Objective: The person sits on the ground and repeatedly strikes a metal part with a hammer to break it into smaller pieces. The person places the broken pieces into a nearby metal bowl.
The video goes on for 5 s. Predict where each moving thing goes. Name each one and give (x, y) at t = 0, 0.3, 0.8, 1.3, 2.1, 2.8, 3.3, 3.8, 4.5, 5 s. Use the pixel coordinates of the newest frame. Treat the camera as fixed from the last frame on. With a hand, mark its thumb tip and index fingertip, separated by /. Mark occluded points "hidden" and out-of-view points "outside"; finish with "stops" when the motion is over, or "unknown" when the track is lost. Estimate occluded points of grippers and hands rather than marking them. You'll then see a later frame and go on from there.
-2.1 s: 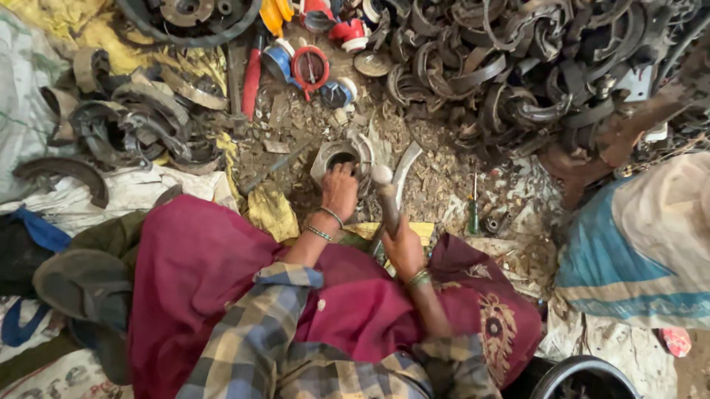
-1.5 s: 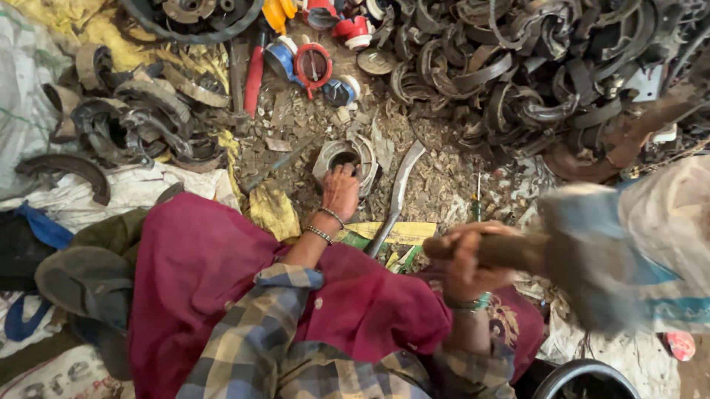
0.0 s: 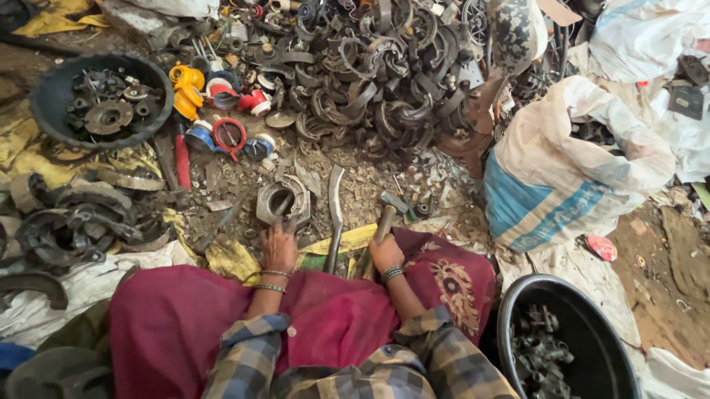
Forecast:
long curved metal blade: (336, 218) (336, 218) (336, 218) (336, 218) (336, 218) (336, 218) (336, 218) (338, 221) (337, 211) (335, 183)
small curved brake shoe: (287, 225) (285, 226) (277, 225) (269, 232) (269, 246) (286, 242) (296, 207) (274, 185) (275, 197) (283, 192)
left hand: (296, 239)/(293, 216) (293, 239)/(293, 217) (291, 241)/(287, 219) (284, 243)/(273, 226) (284, 256)/(273, 238) (297, 250)/(292, 233) (316, 226)/(303, 196) (283, 195)/(272, 167) (277, 204)/(269, 190) (285, 203)/(279, 187)
right hand: (370, 239)/(387, 238) (363, 257)/(375, 236) (371, 250)/(376, 237) (455, 209)/(455, 200) (472, 349)/(443, 322) (477, 293)/(462, 273) (352, 247)/(362, 246) (336, 245)/(356, 241) (343, 226)/(335, 230) (336, 214)/(338, 202)

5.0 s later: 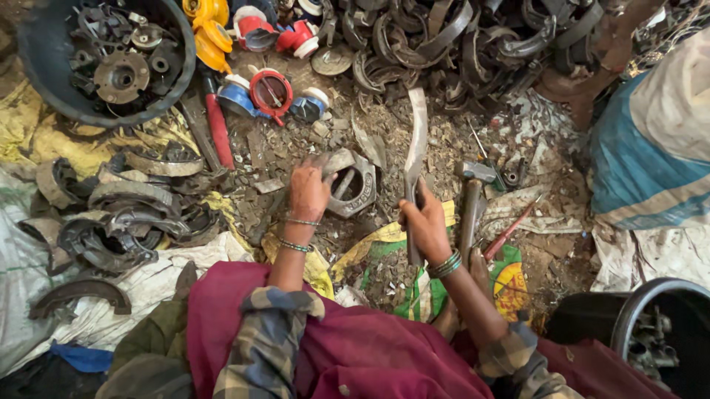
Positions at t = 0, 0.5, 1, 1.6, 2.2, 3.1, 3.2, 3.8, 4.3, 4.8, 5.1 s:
long curved metal blade: (412, 172) (377, 150) (393, 135) (497, 180) (579, 179) (383, 154) (432, 93) (385, 95) (359, 153) (444, 108) (441, 72)
small curved brake shoe: (334, 163) (342, 160) (340, 161) (340, 163) (341, 163) (338, 163) (340, 164) (343, 161) (343, 170) (348, 166) (348, 165)
left hand: (336, 176)/(328, 155) (344, 172)/(334, 153) (328, 178)/(323, 177) (326, 179)/(324, 181) (327, 179)/(324, 177) (317, 176)/(319, 178) (319, 179)/(319, 182) (326, 177)/(325, 180) stops
right hand: (405, 202)/(407, 182) (384, 215)/(397, 175) (391, 212)/(399, 188) (403, 203)/(409, 198) (431, 190)/(436, 185) (390, 200)/(401, 196) (419, 178)/(422, 177) (399, 185)/(409, 184) (380, 197)/(390, 194) (406, 185)/(411, 182) (420, 167)/(430, 167)

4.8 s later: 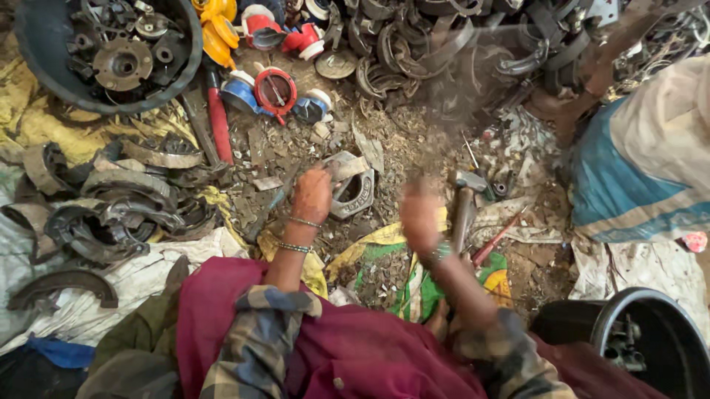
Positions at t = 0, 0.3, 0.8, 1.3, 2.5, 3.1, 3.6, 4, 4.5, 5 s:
long curved metal blade: (446, 116) (443, 84) (366, 148) (356, 149) (397, 131) (382, 129) (569, 126) (400, 120) (381, 157) (383, 170)
right hand: (405, 189)/(410, 186) (419, 172)/(427, 172) (371, 195)/(385, 193) (383, 193)/(392, 194) (392, 196)/(398, 197) (389, 194)/(398, 193) (415, 175)/(417, 175) (395, 190)/(403, 190) (387, 210)/(398, 204) (386, 211)/(398, 212)

